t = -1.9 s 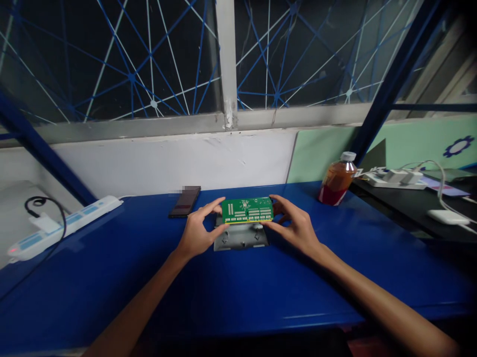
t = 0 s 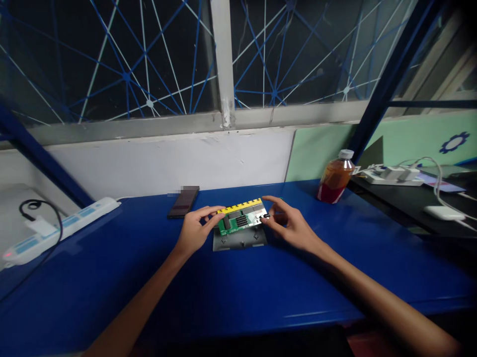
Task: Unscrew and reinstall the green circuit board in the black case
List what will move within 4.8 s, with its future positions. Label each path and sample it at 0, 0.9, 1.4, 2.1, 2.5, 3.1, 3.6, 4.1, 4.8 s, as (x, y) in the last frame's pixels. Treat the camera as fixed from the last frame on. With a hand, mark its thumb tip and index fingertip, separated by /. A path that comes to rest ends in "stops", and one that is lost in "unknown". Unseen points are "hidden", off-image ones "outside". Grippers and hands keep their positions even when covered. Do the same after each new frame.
green circuit board with yellow ports: (243, 217) (242, 212) (247, 217) (246, 217) (243, 226) (243, 237) stops
left hand: (222, 214)/(225, 211) (218, 211)/(226, 210) (226, 223)/(218, 240) (228, 223)/(223, 203) (225, 240)/(222, 220) (227, 254)/(224, 232) (227, 253)/(225, 234) (228, 254)/(226, 234) (229, 252)/(228, 230)
right hand: (266, 219)/(262, 200) (267, 218)/(269, 212) (269, 213)/(270, 211) (261, 229)/(263, 204) (260, 237)/(258, 210) (259, 249)/(257, 223) stops

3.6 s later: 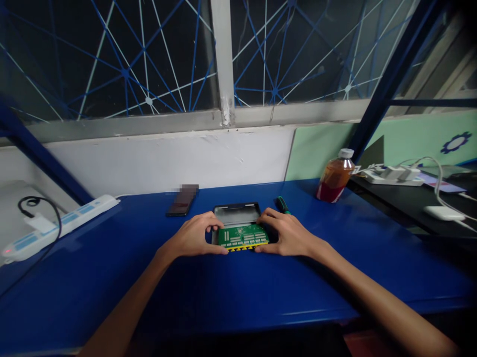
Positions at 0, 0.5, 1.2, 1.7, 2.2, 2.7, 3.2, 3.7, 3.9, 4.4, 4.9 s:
screwdriver with green and black handle: (283, 206) (283, 206) (283, 206) (283, 206) (283, 206) (286, 212) (284, 206) (282, 186) (279, 187) (277, 188) (272, 182)
left hand: (225, 251)/(224, 232) (226, 253)/(224, 232) (227, 250)/(227, 229) (227, 251)/(228, 228) (227, 252)/(227, 229) (227, 244)/(228, 220) (214, 218)/(215, 214) (217, 222)/(219, 216) (217, 221)/(219, 217) (217, 220)/(219, 216) (234, 219)/(237, 213)
right hand: (258, 251)/(257, 224) (258, 252)/(256, 225) (257, 250)/(255, 222) (258, 250)/(256, 216) (272, 209)/(274, 203) (273, 198)/(284, 194) (278, 202)/(279, 195) (279, 185)/(282, 172) (277, 186)/(280, 174) (274, 188)/(277, 176) (272, 176)/(275, 167)

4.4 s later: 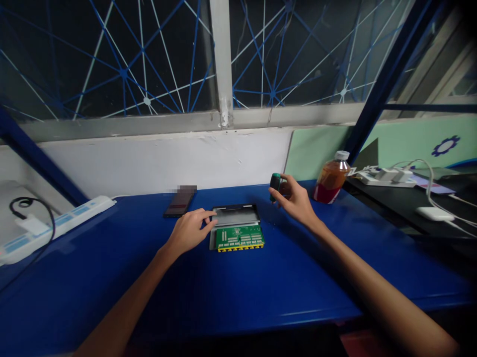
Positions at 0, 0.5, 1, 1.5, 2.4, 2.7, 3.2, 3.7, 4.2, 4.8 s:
screwdriver with green and black handle: (274, 189) (270, 184) (259, 186) (259, 187) (248, 189) (242, 200) (239, 204) stops
left hand: (215, 221)/(217, 217) (232, 220)/(235, 214) (241, 225)/(241, 223) (242, 225)/(241, 228) (239, 227)/(244, 223) (236, 230)/(241, 231) (237, 235)/(243, 235) (242, 232)/(243, 234) stops
right hand: (272, 190)/(275, 178) (270, 177)/(273, 169) (259, 184)/(265, 176) (259, 184)/(266, 177) (246, 193)/(252, 174) (240, 208)/(244, 188) (237, 214)/(239, 193) (235, 217)/(239, 193) (240, 219)/(236, 191) (238, 221)/(237, 190)

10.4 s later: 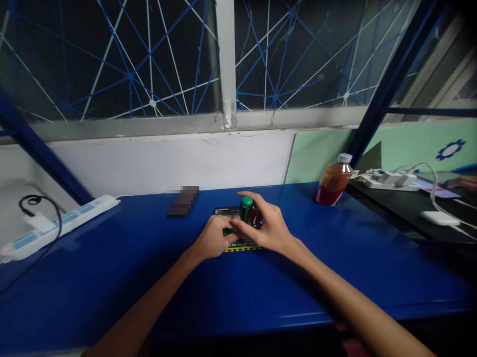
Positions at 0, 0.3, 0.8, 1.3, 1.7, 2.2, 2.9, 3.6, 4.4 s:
screwdriver with green and black handle: (246, 210) (243, 210) (243, 208) (286, 188) (278, 195) (277, 196) (275, 193) (272, 196) (266, 196)
left hand: (243, 231)/(248, 235) (244, 232)/(247, 237) (245, 230)/(249, 235) (253, 254)/(253, 232) (253, 256)/(252, 233) (254, 256)/(254, 233) (257, 243)/(258, 235) (256, 242)/(257, 234) (257, 248)/(257, 236)
right hand: (238, 222)/(239, 196) (240, 223)/(240, 196) (242, 220)/(241, 199) (284, 188)/(284, 182) (278, 196)/(278, 191) (277, 198)/(276, 193) (273, 193)/(274, 185) (268, 197)/(271, 187) (263, 201)/(265, 188)

